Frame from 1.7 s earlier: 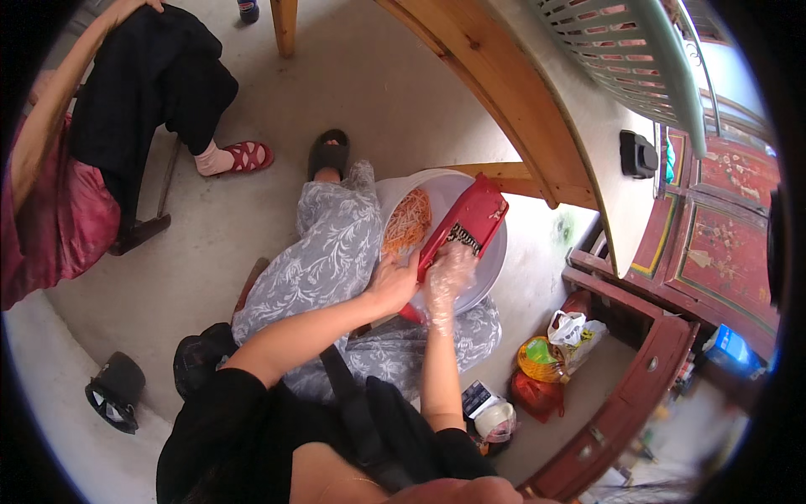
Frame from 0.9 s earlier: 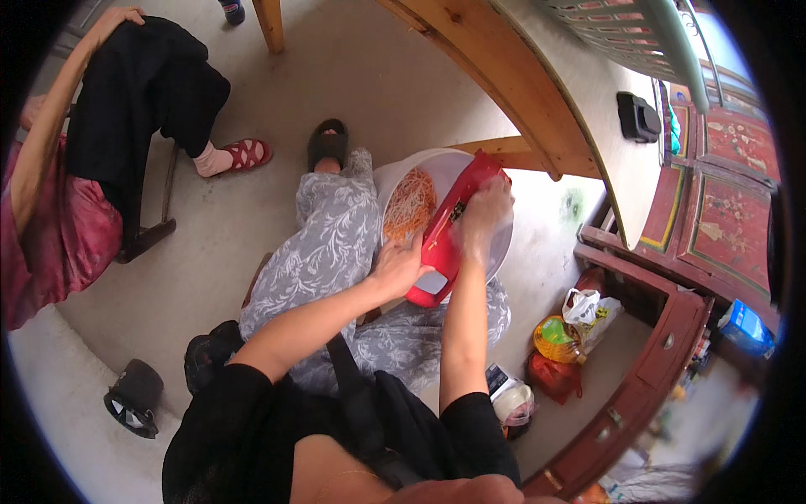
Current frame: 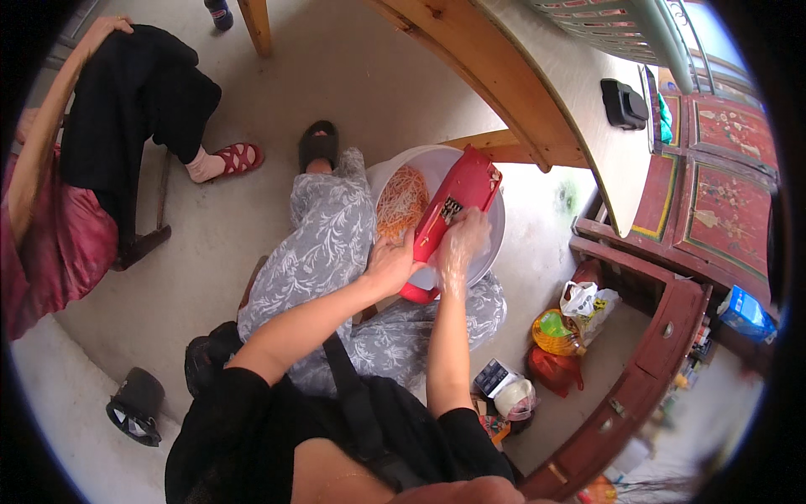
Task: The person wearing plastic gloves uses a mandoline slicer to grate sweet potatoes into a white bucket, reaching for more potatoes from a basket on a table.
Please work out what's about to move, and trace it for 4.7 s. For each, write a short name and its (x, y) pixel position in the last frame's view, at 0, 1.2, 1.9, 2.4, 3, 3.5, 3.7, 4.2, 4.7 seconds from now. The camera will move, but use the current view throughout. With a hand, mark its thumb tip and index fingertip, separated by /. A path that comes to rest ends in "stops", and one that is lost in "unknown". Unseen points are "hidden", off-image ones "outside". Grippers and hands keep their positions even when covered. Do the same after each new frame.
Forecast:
red mandoline slicer: (451, 214) (445, 208) (447, 202) (441, 206) (436, 207) (445, 212) stops
partly grated sweet potato: hidden hidden (451, 208) (441, 240) (439, 247) stops
left hand: (422, 264)/(410, 225) (421, 263)/(412, 224) (413, 253)/(402, 222) (405, 250)/(401, 216) (407, 257)/(398, 220) stops
right hand: (464, 219)/(461, 216) (448, 207)/(449, 199) (439, 213)/(461, 205) (433, 246)/(457, 228) (473, 186)/(483, 174) (460, 250)/(464, 243) (459, 242)/(476, 227) (461, 241)/(460, 229) (468, 258)/(472, 245)

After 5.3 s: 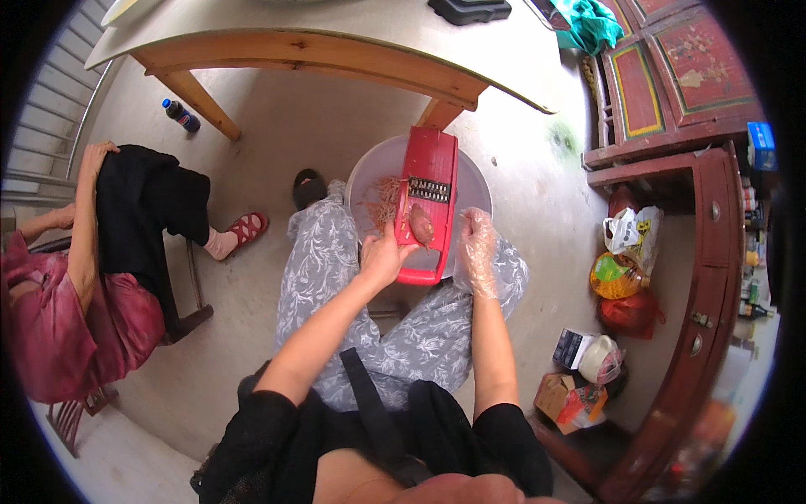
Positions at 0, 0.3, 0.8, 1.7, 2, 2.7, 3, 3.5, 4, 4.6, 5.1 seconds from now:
partly grated sweet potato: (421, 226) (417, 227) (439, 221) (441, 216) (438, 213) (429, 206) (427, 198) (438, 194) (449, 190) (445, 198) hidden
left hand: (414, 248)/(394, 219) (412, 248)/(391, 224) (424, 245)/(401, 223) (427, 248)/(401, 220) (426, 250)/(401, 221) (424, 247)/(399, 218) (425, 249)/(399, 219) stops
right hand: (464, 223)/(466, 210) (414, 243)/(418, 211) (450, 230)/(455, 212) (441, 214)/(449, 208) (434, 192)/(442, 190) (425, 205)/(435, 200) (427, 193)/(441, 194) (454, 196)/(467, 193) (451, 188)/(461, 182) (444, 193)/(460, 191) (437, 166)/(451, 166)

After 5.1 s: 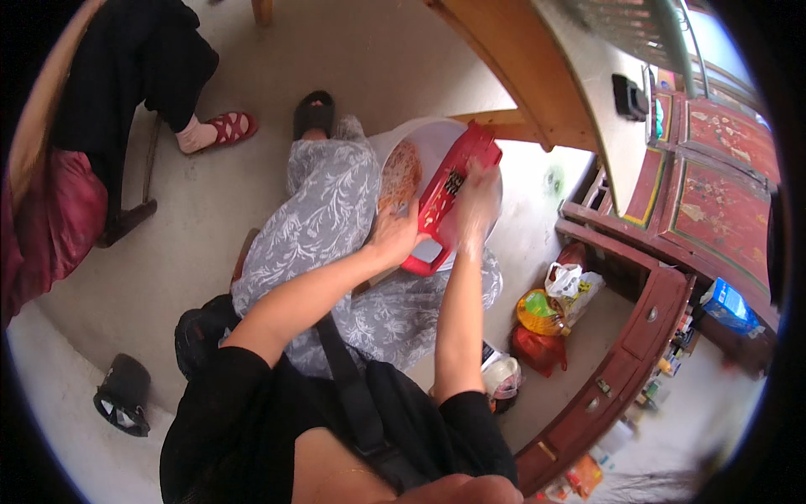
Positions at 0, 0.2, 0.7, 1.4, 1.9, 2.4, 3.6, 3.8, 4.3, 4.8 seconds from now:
right hand: (476, 167)/(485, 173) (464, 185)/(472, 192) (473, 170)/(480, 179) (479, 167)/(480, 172) (463, 192)/(472, 196) (454, 207)/(461, 211) (485, 174)/(488, 181) (471, 182)/(475, 188) (470, 191)/(475, 195) (476, 178)/(487, 186)

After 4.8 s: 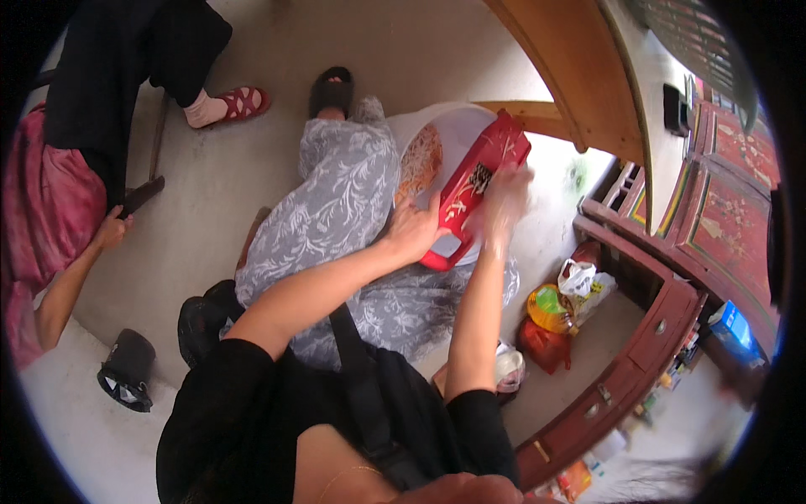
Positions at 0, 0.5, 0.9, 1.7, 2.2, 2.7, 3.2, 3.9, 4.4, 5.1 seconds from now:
partly grated sweet potato: hidden hidden hidden (484, 223) (493, 223) (490, 202) hidden hidden hidden hidden
left hand: (444, 229)/(436, 189) (445, 229)/(435, 187) (442, 230)/(433, 189) (447, 230)/(435, 187) (444, 227)/(432, 187) (441, 224)/(427, 184) (442, 227)/(430, 184) (450, 225)/(436, 187) (450, 215)/(442, 175) (453, 212)/(443, 176)
right hand: (502, 171)/(512, 180) (489, 190)/(504, 190) (498, 171)/(508, 170) (489, 222)/(492, 220) (498, 228)/(495, 221) (489, 199)/(495, 201) (489, 182)/(494, 185) (489, 197)/(496, 192) (482, 188)/(490, 185) (497, 176)/(502, 174)

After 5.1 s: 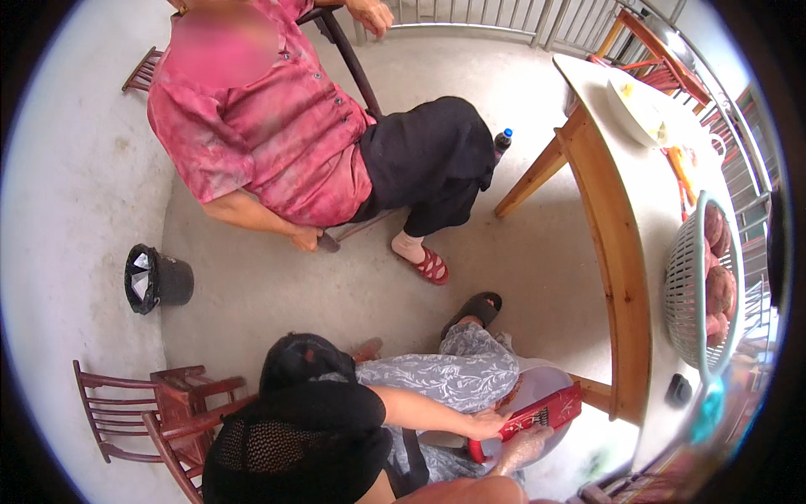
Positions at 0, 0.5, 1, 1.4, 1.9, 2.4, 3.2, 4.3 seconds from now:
left hand: (500, 435)/(512, 408) (497, 435)/(510, 405) (493, 436)/(507, 407) (494, 438)/(508, 407) (496, 435)/(511, 405) (495, 435)/(508, 405) (485, 424)/(508, 404) (482, 421)/(488, 416)
right hand: (550, 422)/(553, 423) (544, 414)/(553, 415) (547, 416)/(548, 419) (554, 440)/(550, 440) (534, 434)/(535, 436) (533, 447)/(539, 444) (518, 416)/(540, 406) (525, 388)/(536, 384)

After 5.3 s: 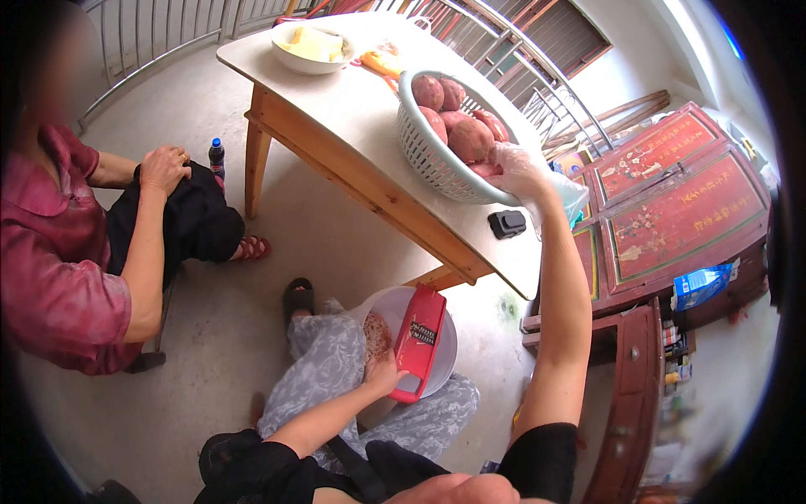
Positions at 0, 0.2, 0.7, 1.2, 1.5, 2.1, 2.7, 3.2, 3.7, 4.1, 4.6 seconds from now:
whole reddish sweet potato: (491, 126) (491, 126) (461, 100) (570, 149) (477, 340) (424, 349) (432, 321) (422, 349) (442, 310) (437, 321) (427, 345)
right hand: (479, 165)/(477, 160) (479, 175)/(479, 165) (456, 109)/(445, 70) (564, 146)/(562, 139) (471, 339)/(479, 333) (424, 340)/(431, 336) (431, 314)/(437, 313) (424, 331)/(429, 330) (437, 308)/(443, 306) (430, 318)/(435, 316) (426, 331)/(431, 328)

